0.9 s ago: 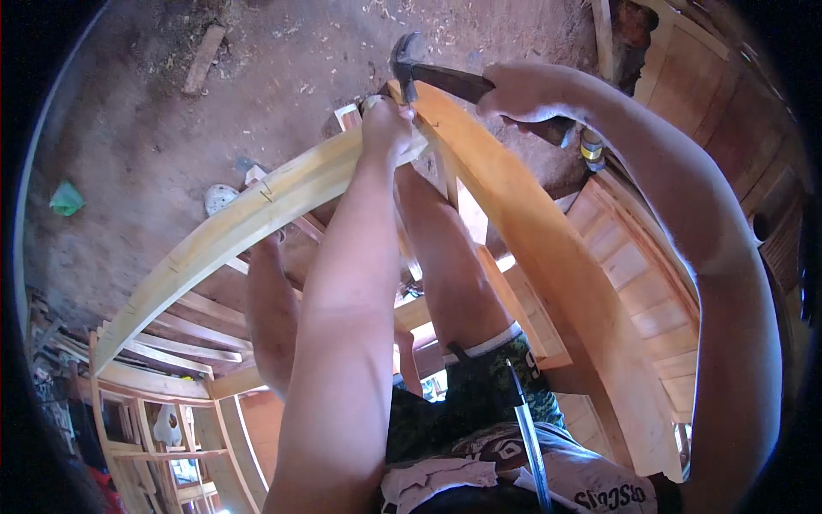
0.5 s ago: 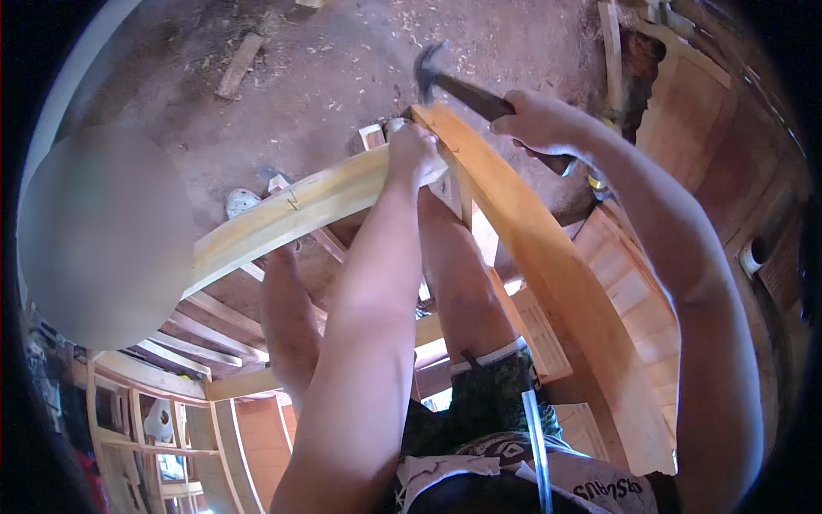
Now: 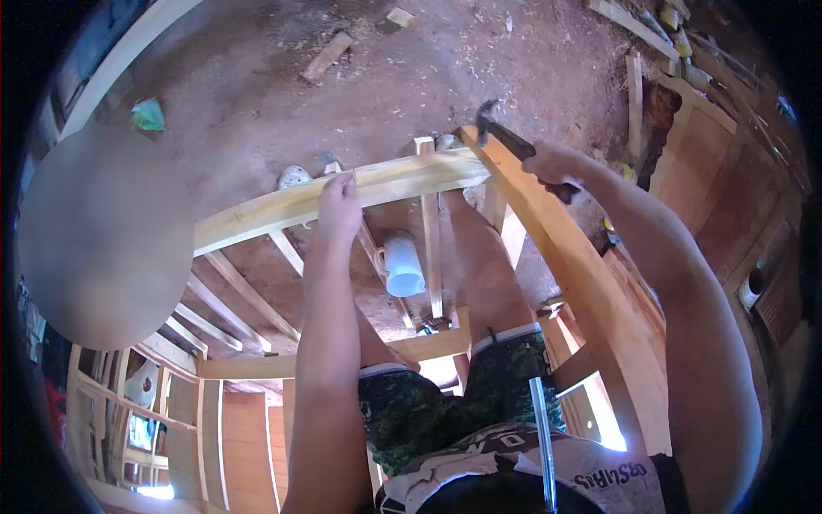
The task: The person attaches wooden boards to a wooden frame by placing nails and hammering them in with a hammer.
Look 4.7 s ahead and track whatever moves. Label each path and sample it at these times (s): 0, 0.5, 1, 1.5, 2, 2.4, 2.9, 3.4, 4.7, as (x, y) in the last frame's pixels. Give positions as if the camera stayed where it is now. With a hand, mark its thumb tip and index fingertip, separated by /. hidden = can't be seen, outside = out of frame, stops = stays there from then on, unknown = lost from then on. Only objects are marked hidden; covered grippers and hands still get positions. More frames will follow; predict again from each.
claw hammer with dark handle: (520, 148) (463, 156) (301, 352) (174, 431) (161, 312) (148, 356) (167, 406) (184, 437) (206, 490)
left hand: (355, 182)/(350, 177) (322, 325)/(328, 321) (292, 333)/(298, 325) (308, 363)/(315, 350) (330, 409)/(347, 395) (406, 394)/(425, 380) (361, 411)/(358, 402) (371, 431)/(382, 416) (399, 438)/(401, 435)
right hand: (527, 167)/(537, 174) (459, 173)/(471, 181) (283, 334)/(293, 332) (184, 413)/(179, 415) (191, 320)/(180, 303) (173, 356)/(163, 349) (169, 419)/(168, 422) (188, 441)/(185, 437) (223, 474)/(221, 482)

